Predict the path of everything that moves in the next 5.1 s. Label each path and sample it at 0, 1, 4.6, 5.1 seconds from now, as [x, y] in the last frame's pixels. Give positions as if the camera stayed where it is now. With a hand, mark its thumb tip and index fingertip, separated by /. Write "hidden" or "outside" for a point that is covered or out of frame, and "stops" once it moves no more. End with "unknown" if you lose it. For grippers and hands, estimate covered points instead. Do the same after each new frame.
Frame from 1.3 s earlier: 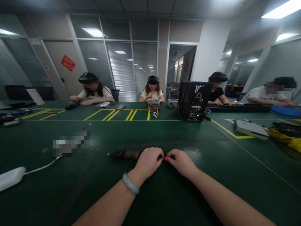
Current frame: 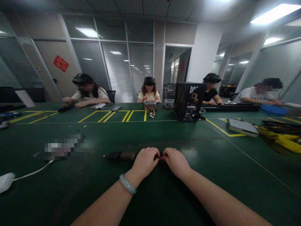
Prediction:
black corded electric screwdriver: [132, 156] [132, 156] hidden [174, 170]
left hand: [158, 159]/[159, 158] [157, 160]/[160, 155] [165, 171]/[164, 151] [157, 149]/[157, 136]

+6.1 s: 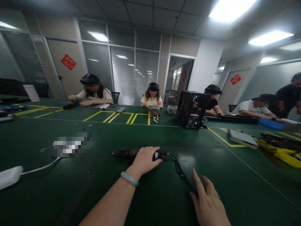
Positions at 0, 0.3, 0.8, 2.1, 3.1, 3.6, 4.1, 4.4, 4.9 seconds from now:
left hand: [162, 159]/[160, 148] [160, 160]/[160, 152] [162, 159]/[164, 152] [163, 159]/[164, 157] stops
right hand: [192, 191]/[193, 171] [204, 165]/[200, 162] [186, 148]/[182, 147] [173, 157]/[171, 156] [171, 159]/[170, 160] stops

